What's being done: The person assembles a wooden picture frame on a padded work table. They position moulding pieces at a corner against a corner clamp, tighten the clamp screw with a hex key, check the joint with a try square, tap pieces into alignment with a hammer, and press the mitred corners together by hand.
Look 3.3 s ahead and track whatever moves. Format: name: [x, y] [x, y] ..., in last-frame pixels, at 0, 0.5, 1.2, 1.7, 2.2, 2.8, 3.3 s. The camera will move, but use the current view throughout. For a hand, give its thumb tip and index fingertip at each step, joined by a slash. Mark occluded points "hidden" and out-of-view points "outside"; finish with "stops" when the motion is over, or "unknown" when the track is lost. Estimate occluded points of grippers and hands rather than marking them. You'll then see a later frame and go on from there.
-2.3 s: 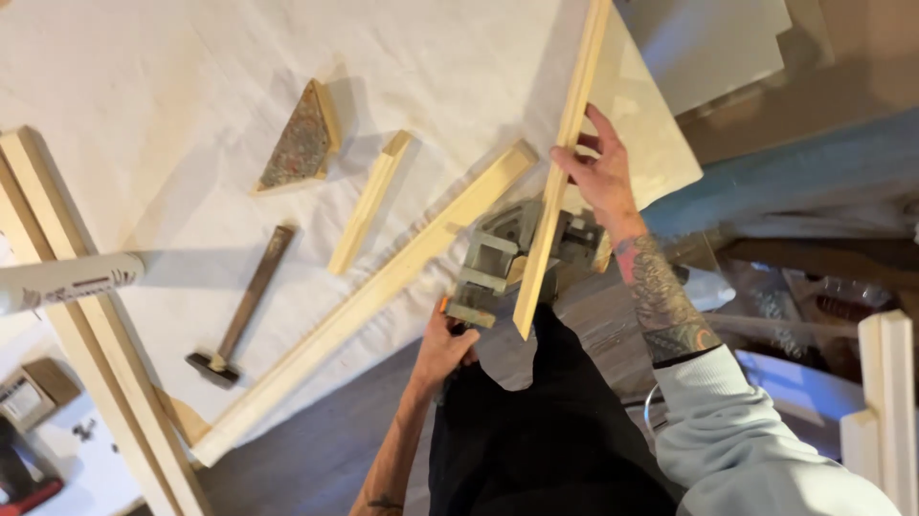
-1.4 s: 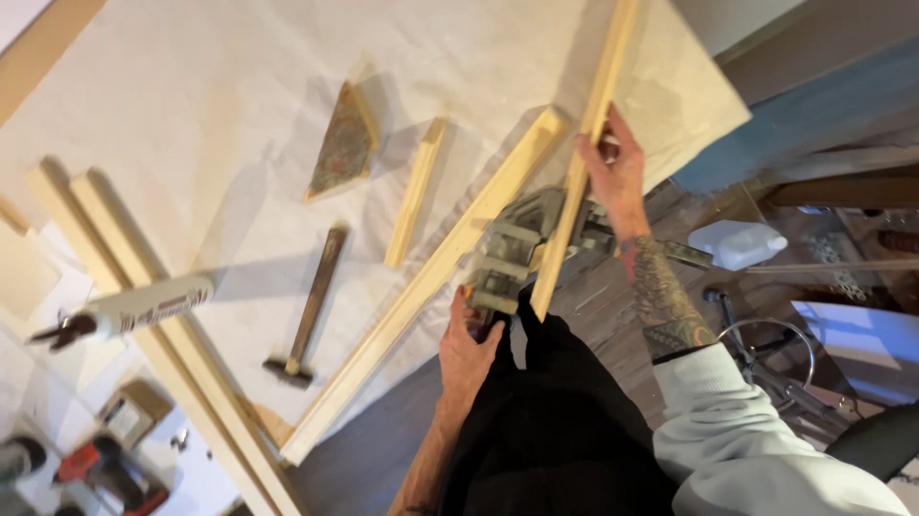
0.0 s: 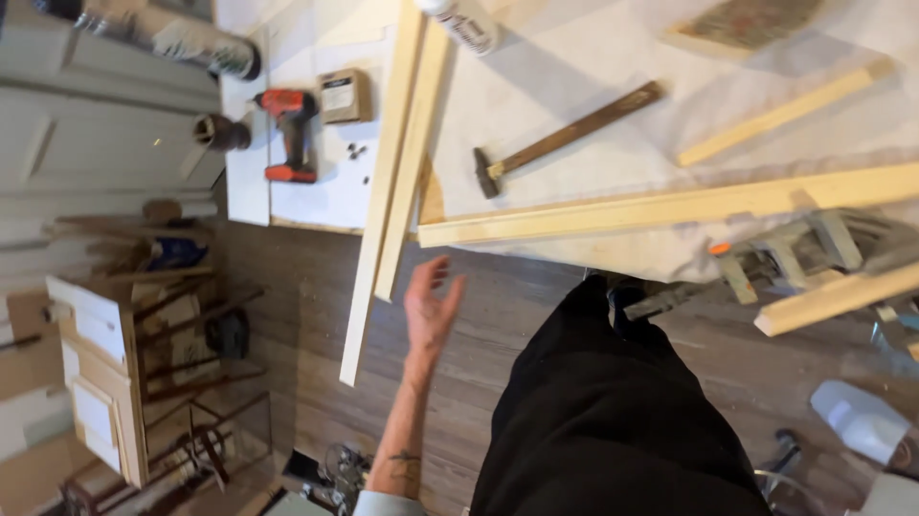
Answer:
long mitred wooden moulding: hidden outside outside outside [880, 245] [880, 251] [916, 221]
long mitred wooden moulding: [689, 208] [689, 208] [689, 208] [689, 208] [765, 183] [720, 196] [722, 186]
metal corner clamp: [826, 251] [826, 251] [842, 240] [814, 249] [803, 244] [810, 245] [751, 226]
wooden-handled hammer: [563, 138] [563, 138] [563, 138] [563, 138] [563, 138] [563, 138] [590, 139]
left hand: [463, 281]/[448, 259] [574, 277]/[560, 234] [728, 281]/[744, 214] [702, 275]/[727, 212] [699, 267]/[731, 197] [707, 259]/[732, 195] [517, 200]/[511, 167]

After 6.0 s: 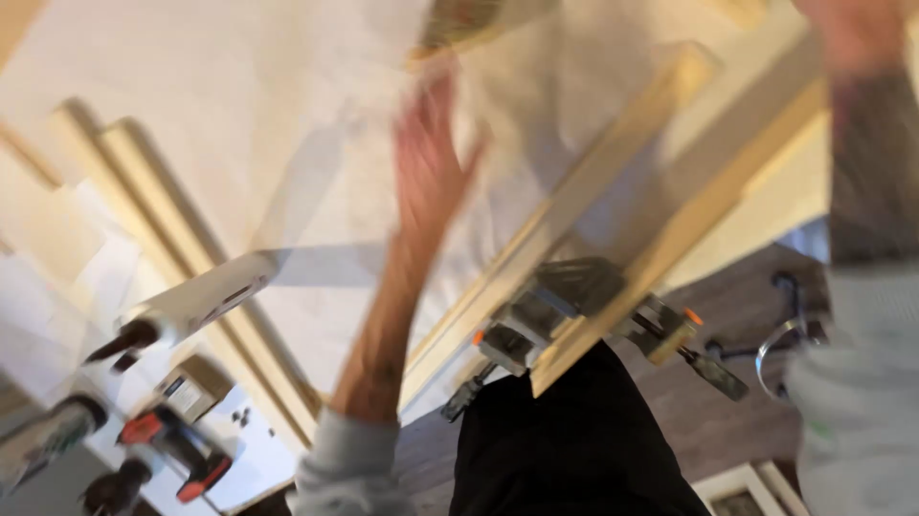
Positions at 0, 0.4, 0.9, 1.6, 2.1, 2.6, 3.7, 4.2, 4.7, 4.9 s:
long mitred wooden moulding: [553, 222] [526, 233] [501, 226] [494, 150] [412, 150] [717, 151] [445, 196] [424, 173] [424, 167] [427, 176]
left hand: [476, 149]/[440, 86] [486, 304]/[473, 271] [470, 286]/[467, 281] [474, 305]/[467, 290] [483, 308]/[523, 252] [630, 198]/[685, 170] [419, 178]/[420, 175] [437, 176]/[441, 174] [433, 172]/[437, 170] [428, 181]/[441, 175]
right hand: [797, 8]/[796, 12] [755, 189]/[758, 179] [666, 269]/[663, 250] [559, 250]/[538, 224] [670, 148]/[572, 78] outside [635, 355]/[631, 314] [658, 450]/[662, 435] [756, 402]/[757, 389] [754, 394]/[753, 382]

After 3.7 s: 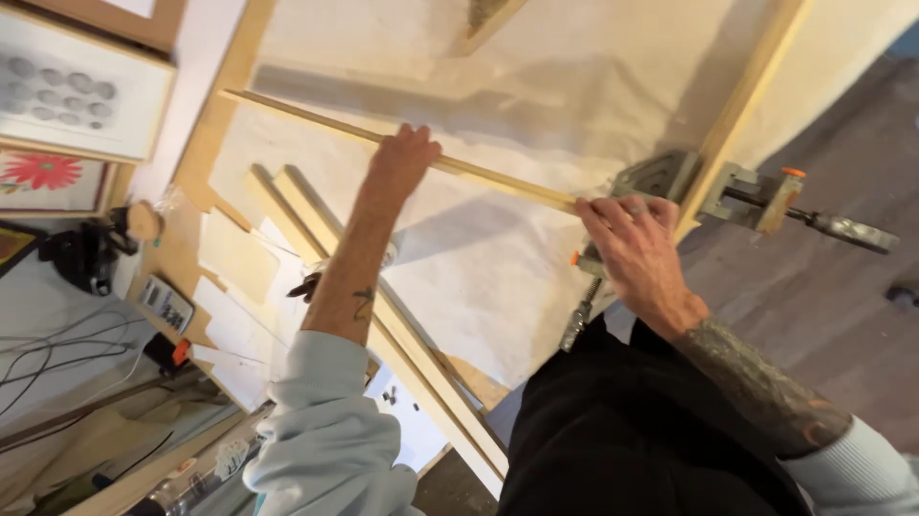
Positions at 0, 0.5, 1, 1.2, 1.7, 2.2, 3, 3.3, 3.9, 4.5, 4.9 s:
long mitred wooden moulding: [747, 97] [747, 97] [747, 97] [747, 97] [747, 97] [747, 97] [747, 97] [747, 97] [747, 97] [681, 95] [677, 87]
long mitred wooden moulding: [438, 162] [428, 150] [425, 145] [430, 152] [389, 115] [381, 118] [401, 139] [401, 139] [401, 139] [391, 136] [383, 139]
short wooden offcut: hidden hidden hidden hidden hidden outside [452, 189] [453, 199] [525, 182] [532, 187] [520, 192]
left hand: [421, 157]/[423, 155] [419, 143]/[426, 143] [417, 142]/[423, 141] [418, 152]/[429, 145] [455, 157]/[467, 103] [450, 159]/[463, 149] [480, 221]/[449, 200] [522, 239]/[505, 214] [527, 221]/[547, 195] stops
right hand: [605, 241]/[580, 198] [637, 323]/[629, 302] [747, 256]/[741, 241] [739, 247]/[733, 233] unknown

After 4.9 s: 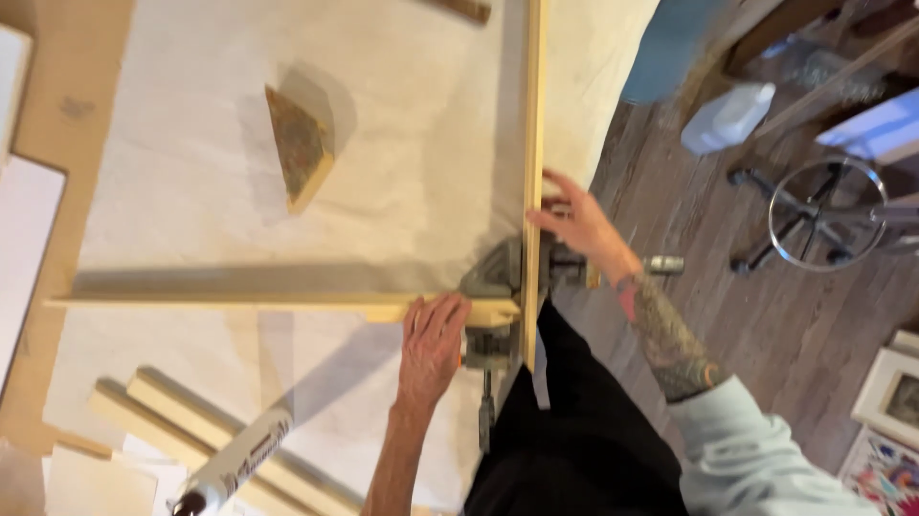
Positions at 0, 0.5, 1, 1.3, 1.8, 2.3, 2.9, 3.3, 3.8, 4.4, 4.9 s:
long mitred wooden moulding: [534, 151] [545, 156] [545, 165] [547, 173] [559, 175] [559, 180] [563, 176] [566, 197] [559, 202] [556, 205] [570, 171]
long mitred wooden moulding: [287, 302] [299, 283] stops
metal corner clamp: [514, 284] [514, 284] [514, 284] [518, 255] [527, 256] [525, 269] [519, 297] [507, 311] stops
short wooden offcut: [438, 314] [441, 297] [447, 292] [447, 292] [447, 292] [447, 292] [447, 292] [447, 292] [449, 325] [471, 326] [464, 335]
left hand: [452, 327]/[464, 299] [451, 314]/[465, 286] [442, 318]/[441, 301] [524, 346]/[467, 315] [525, 337]/[478, 306] [517, 356]/[473, 320] [511, 378]/[464, 340] [471, 344]/[451, 328] [464, 327]/[461, 321] [463, 329]/[462, 326] [433, 343]/[433, 338]
right hand: [530, 209]/[538, 164] [538, 150]/[548, 102] [539, 120]/[539, 109] [538, 151]/[550, 113] [542, 196]/[564, 137] [543, 212]/[570, 156] [539, 247]/[565, 193] [552, 238]/[566, 194] [548, 225]/[563, 181] [543, 228]/[559, 184] [407, 169]/[382, 131]

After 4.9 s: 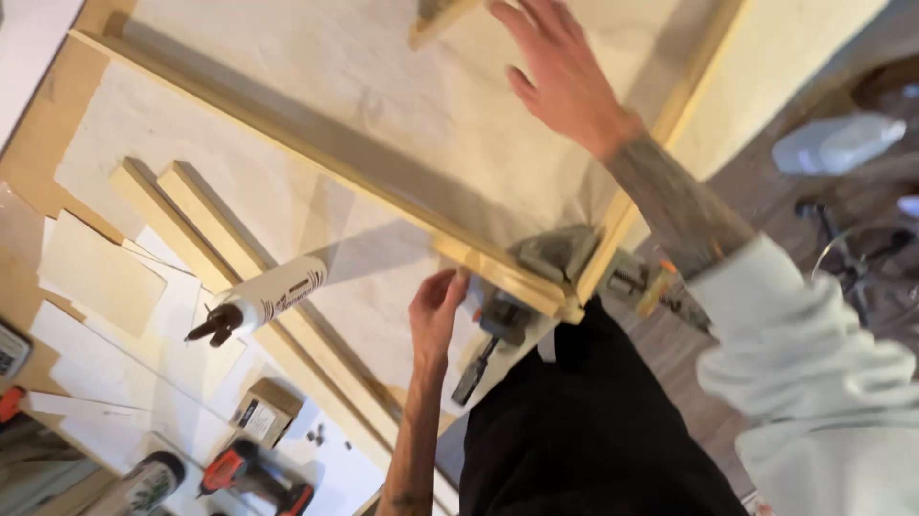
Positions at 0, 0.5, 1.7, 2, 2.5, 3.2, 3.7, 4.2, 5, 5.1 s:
long mitred wooden moulding: [675, 118] [675, 118] [621, 164] [625, 156] [609, 143] [617, 153] [617, 172] [614, 197] stops
long mitred wooden moulding: [323, 158] [323, 158] [323, 158] [323, 158] [323, 158] [323, 158] [323, 158] [323, 158] [316, 192] [313, 193]
mottled triangular wooden block: [438, 17] hidden [542, 255] [552, 252] [563, 239] [560, 237] [558, 238] [510, 252] [506, 260] [505, 260]
left hand: [462, 277]/[459, 271] [437, 243]/[419, 231] [520, 259]/[517, 216] [521, 259]/[529, 221] [526, 247]/[531, 208] [523, 240]/[530, 208] [527, 238]/[532, 210] [487, 268]/[486, 224] [421, 249]/[445, 235] [421, 255]/[444, 232]

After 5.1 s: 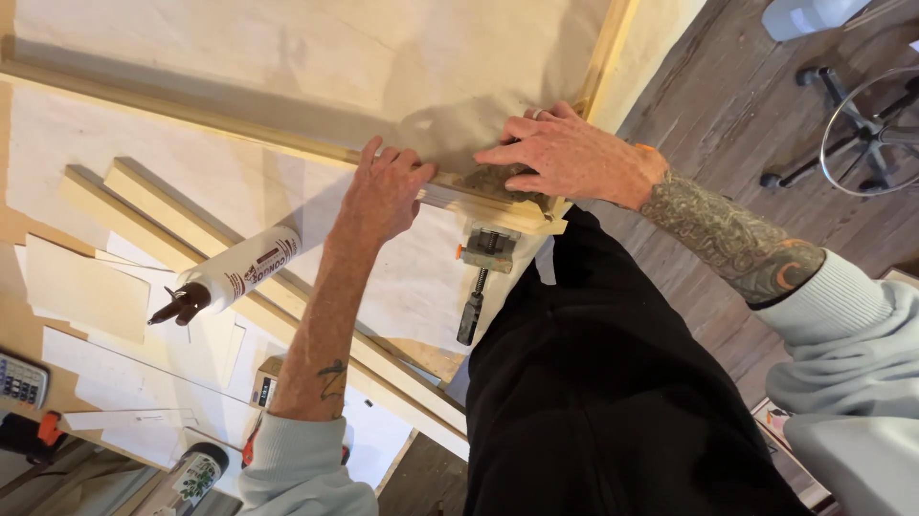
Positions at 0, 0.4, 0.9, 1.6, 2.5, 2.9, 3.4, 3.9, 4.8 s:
metal corner clamp: [503, 236] [501, 238] [499, 238] [512, 229] [547, 170] stops
short wooden offcut: [488, 208] [488, 208] [488, 208] [488, 208] [488, 208] [488, 208] [488, 208] [488, 208] [508, 138]
mottled triangular wooden block: [498, 181] [499, 179] [496, 181] [532, 167] stops
longer pale wooden moulding: [266, 322] [266, 322] [266, 322] [266, 322] [266, 322] [329, 323] [307, 326] [295, 284] [295, 284]
pale wooden moulding: [284, 294] [284, 294] [284, 294] [284, 294] [284, 294] [333, 294] [310, 291] [310, 271] [310, 271]
left hand: [411, 198]/[431, 169] [492, 306]/[458, 288] [462, 319]/[475, 319] [486, 324]/[462, 322] [477, 305]/[450, 284] [450, 366]/[391, 366] [421, 383]/[379, 376] [479, 221]/[483, 196] [529, 170]/[552, 137]
right hand: [510, 189]/[483, 162] [507, 191]/[479, 162] [507, 193]/[477, 164] [526, 154]/[498, 118] [514, 326]/[513, 328] [512, 339]/[512, 341] [514, 348]/[513, 348] [569, 261]/[573, 261] [572, 173]/[574, 146]

